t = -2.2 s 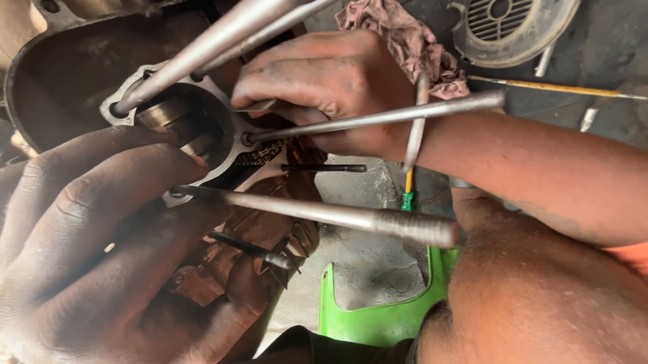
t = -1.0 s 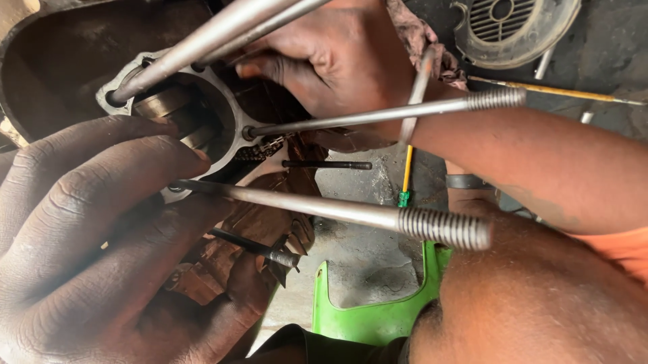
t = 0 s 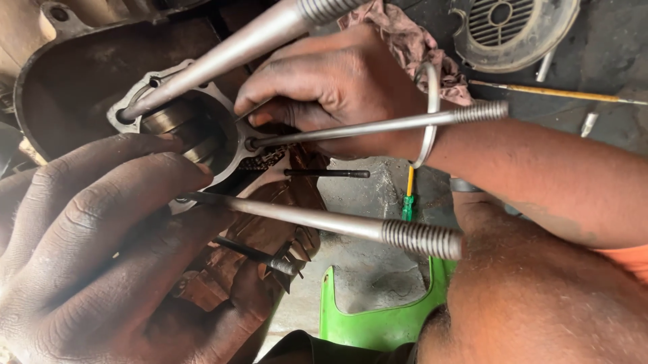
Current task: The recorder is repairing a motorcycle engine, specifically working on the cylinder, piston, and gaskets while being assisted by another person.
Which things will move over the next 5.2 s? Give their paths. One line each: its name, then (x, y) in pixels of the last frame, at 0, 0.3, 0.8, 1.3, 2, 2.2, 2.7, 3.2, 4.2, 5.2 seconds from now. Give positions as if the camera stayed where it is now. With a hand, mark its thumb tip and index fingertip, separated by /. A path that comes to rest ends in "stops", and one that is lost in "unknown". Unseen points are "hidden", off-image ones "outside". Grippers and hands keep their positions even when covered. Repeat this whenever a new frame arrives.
small dark scraper blade: (250, 110) (251, 103) (254, 90) (255, 94) (275, 115) hidden hidden hidden hidden (254, 113)
pink rag: (412, 45) (412, 45) (412, 45) (412, 45) (412, 45) (412, 45) (396, 41) (406, 55) (430, 90) hidden
left hand: (252, 262)/(221, 210) (250, 259)/(218, 213) (256, 269)/(223, 212) (252, 260)/(221, 208) (252, 262)/(219, 212) (249, 267)/(219, 208) (256, 253)/(217, 204) (256, 247)/(218, 202) (232, 260)/(195, 223) (176, 259)/(137, 202)
right hand: (263, 99)/(244, 92) (258, 93)/(240, 88) (261, 94)/(250, 84) (259, 102)/(249, 91) (283, 99)/(272, 96) (392, 8)/(376, 13) (418, 103)/(420, 86) (437, 119)/(439, 91) (300, 82)/(283, 58) (261, 112)/(281, 129)

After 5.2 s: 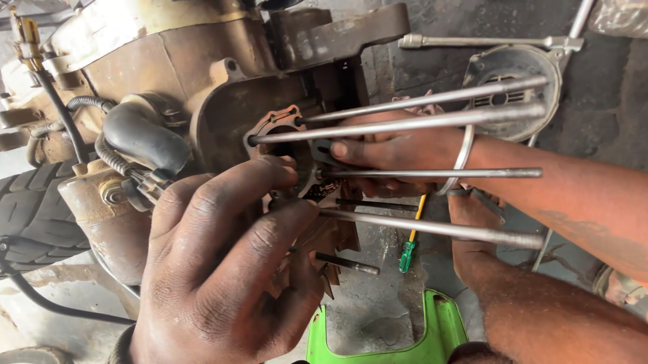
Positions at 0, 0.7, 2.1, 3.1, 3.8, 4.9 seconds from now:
small dark scraper blade: (323, 151) (322, 149) (318, 139) (320, 137) hidden (308, 102)
left hand: (302, 253)/(307, 203) (295, 254)/(300, 196) (297, 251)/(300, 197) (300, 250)/(301, 201) (302, 246)/(303, 203) (310, 237)/(302, 211)
right hand: (333, 151)/(339, 166) (330, 146)/(339, 167) (326, 137)/(340, 163) (329, 134)/(335, 157) (318, 119)/(330, 140) (318, 104)/(330, 128)

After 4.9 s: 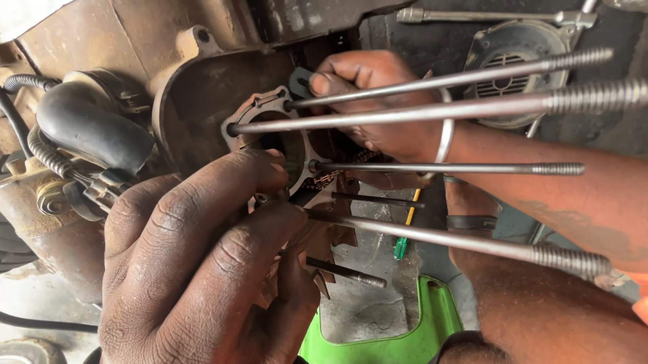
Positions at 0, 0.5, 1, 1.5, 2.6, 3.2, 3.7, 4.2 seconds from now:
small dark scraper blade: (301, 82) (299, 82) (292, 82) (293, 79) (266, 72) (256, 91) (254, 91) (252, 81)
metal connecting rod: (263, 198) (266, 194) (263, 190) (265, 188) (256, 191) (249, 203) (243, 204) (243, 198)
left hand: (305, 246)/(295, 219) (308, 248)/(298, 214) (309, 260)/(297, 212) (311, 258)/(300, 212) (302, 245)/(288, 213) (296, 248)/(283, 221) (293, 249)/(288, 224) (298, 247)/(294, 222)
right hand: (311, 84)/(325, 112) (310, 89)/(313, 109) (302, 83)/(319, 115) (304, 80)/(318, 112) (279, 82)/(280, 86) (269, 100)/(276, 96) (265, 98)/(270, 89) (257, 90)/(270, 87)

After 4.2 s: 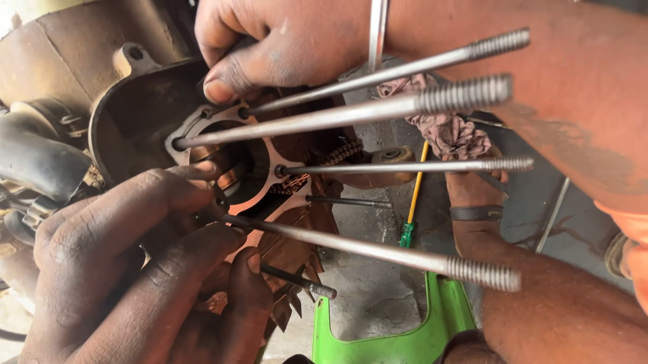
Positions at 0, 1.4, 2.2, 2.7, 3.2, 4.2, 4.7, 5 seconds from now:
metal connecting rod: (212, 207) (212, 208) (285, 127) (285, 127) (285, 127) (285, 127) hidden hidden
pink rag: (437, 123) (437, 123) (437, 123) (419, 91) (421, 82) (458, 249) hidden hidden
left hand: (252, 255)/(237, 232) (261, 261)/(237, 239) (243, 283)/(236, 249) (261, 337)/(252, 316) (305, 347)/(296, 334) (157, 281)/(91, 250) (134, 291)/(108, 249) (133, 290)/(107, 260)
right hand: (208, 99)/(227, 93) (206, 111)/(228, 95) (464, 42)/(455, 43) (469, 129)/(463, 113) (457, 127)/(461, 130) outside (289, 290)/(301, 289) (293, 252)/(302, 259)

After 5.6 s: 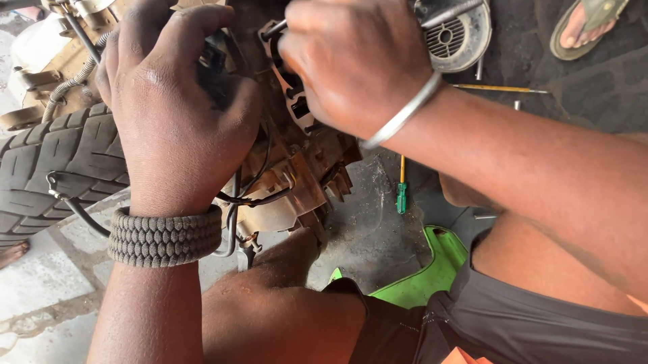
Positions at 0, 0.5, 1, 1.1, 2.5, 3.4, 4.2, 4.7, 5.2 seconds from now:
left hand: (234, 82)/(222, 32) (236, 83)/(215, 24) (239, 83)/(210, 16) (237, 83)/(212, 18) (240, 82)/(219, 27) (233, 81)/(209, 17) (233, 75)/(211, 19) (251, 72)/(213, 24) (221, 62)/(205, 41)
right hand: (307, 54)/(313, 65) (305, 67)/(312, 76) (300, 57)/(298, 65) (302, 55)/(298, 62) (296, 50)/(291, 49) (305, 50)/(302, 57) (302, 48)/(303, 55) (313, 49)/(317, 42) (502, 51)/(499, 42)

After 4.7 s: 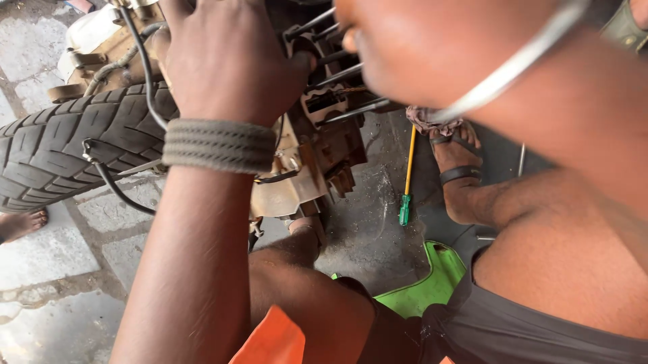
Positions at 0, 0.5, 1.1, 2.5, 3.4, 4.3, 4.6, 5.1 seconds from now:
small dark scraper blade: hidden hidden hidden (317, 49) hidden hidden (331, 64) (325, 64)
pink rag: (430, 119) (430, 119) (417, 95) (428, 35) (428, 35) (428, 35) (428, 35) hidden
left hand: (289, 53)/(264, 7) (262, 43)/(251, 22) (247, 35)/(251, 5) (262, 20)/outside (275, 14)/outside (320, 62)/(329, 27) (317, 44)/(316, 17) (313, 40)/(315, 11)
right hand: (352, 34)/(356, 30) (499, 75)/(496, 67) (433, 128)/(433, 127) (328, 52)/(322, 57) (330, 57)/(323, 63) (333, 68)/(328, 75) (332, 60)/(327, 67) (321, 56)/(320, 67)

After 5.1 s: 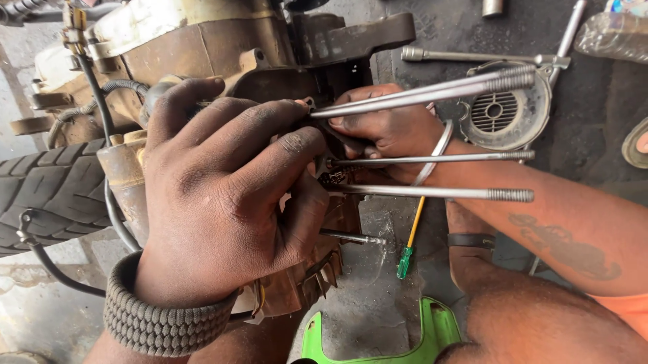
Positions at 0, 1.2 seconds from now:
right hand: (332, 123)/(330, 132) (325, 115)/(324, 121)

